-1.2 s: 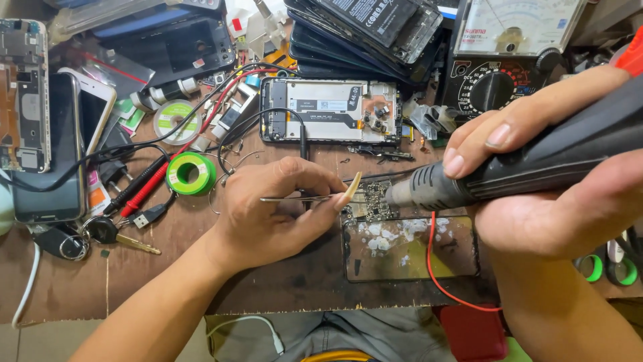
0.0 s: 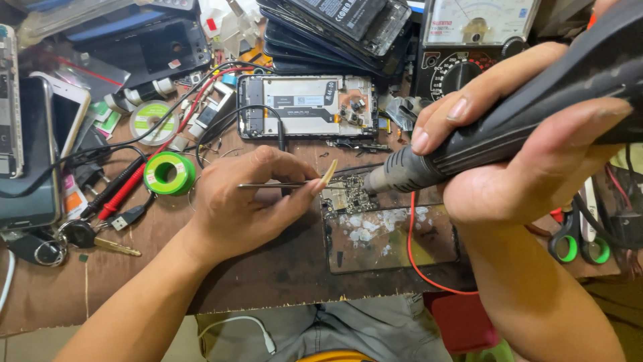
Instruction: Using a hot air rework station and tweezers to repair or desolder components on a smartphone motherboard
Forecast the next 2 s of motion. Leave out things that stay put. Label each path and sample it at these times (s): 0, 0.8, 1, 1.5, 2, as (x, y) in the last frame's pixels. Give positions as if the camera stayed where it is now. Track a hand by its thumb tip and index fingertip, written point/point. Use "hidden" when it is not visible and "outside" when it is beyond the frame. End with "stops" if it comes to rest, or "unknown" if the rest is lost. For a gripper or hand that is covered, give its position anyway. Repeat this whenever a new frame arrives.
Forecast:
black hot air gun: (512, 125) (499, 136) (484, 138) (478, 142) (476, 141)
metal tweezers: (284, 185) (282, 187) (284, 191) (289, 198) (287, 194)
left hand: (320, 182)/(309, 176) (318, 183)/(304, 180) (318, 186)/(304, 183) (325, 196)/(308, 194) (323, 191)/(305, 188)
right hand: (600, 101)/(507, 78) (581, 125)/(472, 129) (564, 131)/(469, 133) (554, 136)/(471, 122) (553, 136)/(471, 124)

